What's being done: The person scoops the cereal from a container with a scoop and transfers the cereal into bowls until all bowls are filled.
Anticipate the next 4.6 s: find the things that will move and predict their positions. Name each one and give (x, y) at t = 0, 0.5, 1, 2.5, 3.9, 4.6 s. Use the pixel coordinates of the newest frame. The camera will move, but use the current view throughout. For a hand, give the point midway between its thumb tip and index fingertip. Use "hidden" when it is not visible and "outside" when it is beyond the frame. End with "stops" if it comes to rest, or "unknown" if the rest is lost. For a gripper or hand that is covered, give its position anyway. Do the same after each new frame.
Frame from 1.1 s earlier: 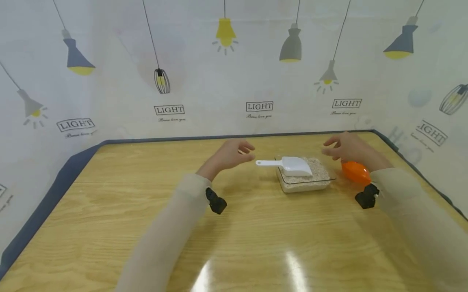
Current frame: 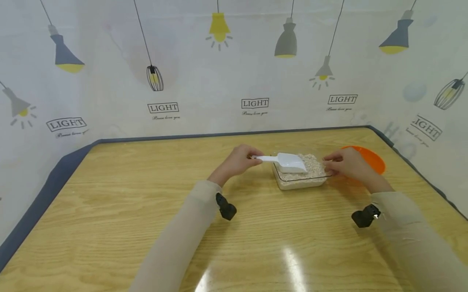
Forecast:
white plastic scoop: (285, 161) (282, 156) (279, 154) (290, 160) (295, 162) (296, 162)
left hand: (263, 159) (261, 150) (262, 143) (271, 156) (278, 160) (280, 158)

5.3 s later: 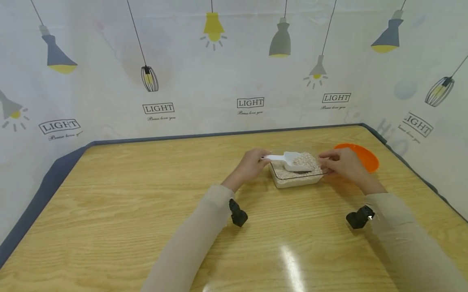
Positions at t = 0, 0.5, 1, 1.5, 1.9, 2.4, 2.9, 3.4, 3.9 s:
white plastic scoop: (290, 160) (289, 157) (293, 151) (304, 147) (316, 145) (326, 143) (336, 144) (339, 147) (342, 148)
left hand: (270, 156) (270, 155) (272, 150) (280, 146) (292, 144) (302, 140) (311, 145) (317, 145) (323, 142)
right hand: (315, 159) (320, 159) (334, 154) (354, 148) (366, 148) (369, 152) (368, 155) stops

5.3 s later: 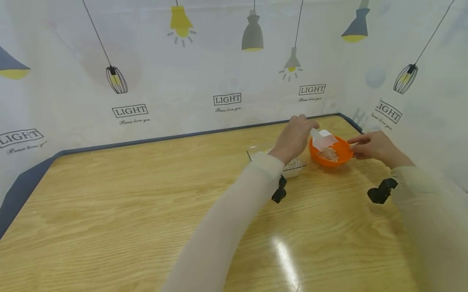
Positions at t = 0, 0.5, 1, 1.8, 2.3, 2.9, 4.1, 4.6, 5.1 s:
white plastic scoop: (321, 139) (318, 137) (317, 135) (286, 136) (269, 147) (257, 153) (252, 148) (259, 155) (264, 157)
left hand: (308, 130) (304, 132) (299, 130) (269, 134) (252, 142) (242, 148) (242, 139) (246, 148) (248, 155)
right hand: (343, 145) (343, 146) (344, 144) (309, 142) (299, 149) (296, 155) stops

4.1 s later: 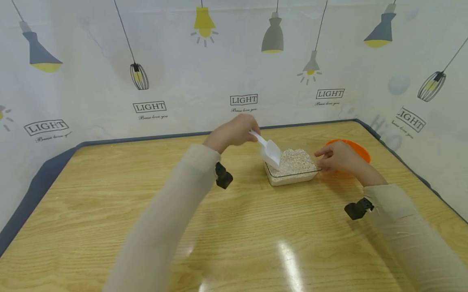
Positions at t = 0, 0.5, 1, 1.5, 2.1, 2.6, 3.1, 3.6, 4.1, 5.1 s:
white plastic scoop: (268, 149) (275, 156) (279, 159) (282, 159) (288, 158) (290, 158) (289, 157) (288, 155) (286, 146) (304, 139)
left hand: (258, 140) (262, 149) (263, 156) (265, 157) (270, 156) (272, 155) (271, 153) (269, 153) (267, 147) (282, 138)
right hand: (312, 159) (312, 160) (312, 159) (313, 159) (313, 159) (313, 159) (313, 159) (314, 159) (326, 153) (359, 141)

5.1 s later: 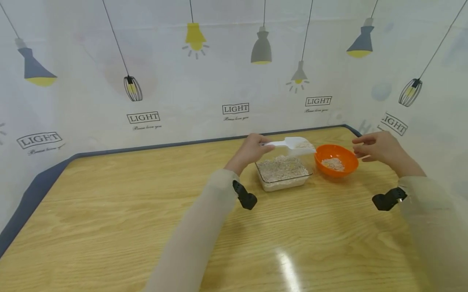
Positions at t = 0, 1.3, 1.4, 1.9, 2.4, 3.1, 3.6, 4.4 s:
white plastic scoop: (293, 144) (312, 148) (313, 149) (318, 148) (324, 152) (324, 150) (324, 147) (317, 138)
left hand: (273, 144) (295, 147) (296, 147) (304, 148) (311, 150) (313, 146) (314, 144) (299, 136)
right hand: (346, 145) (347, 155) (347, 155) (346, 155) (347, 156) (347, 156) (347, 156) (350, 153)

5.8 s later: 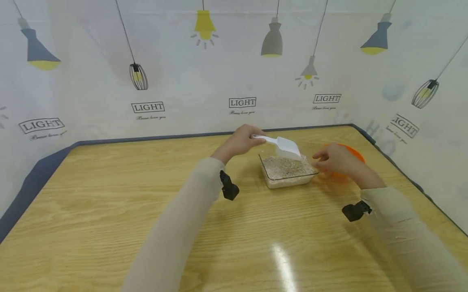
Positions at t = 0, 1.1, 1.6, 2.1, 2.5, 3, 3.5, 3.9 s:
white plastic scoop: (283, 145) (270, 145) (273, 154) (273, 157) (275, 159) (278, 159) (284, 160) (286, 160)
left hand: (266, 140) (263, 138) (263, 148) (261, 153) (260, 155) (262, 156) (268, 155) (268, 156)

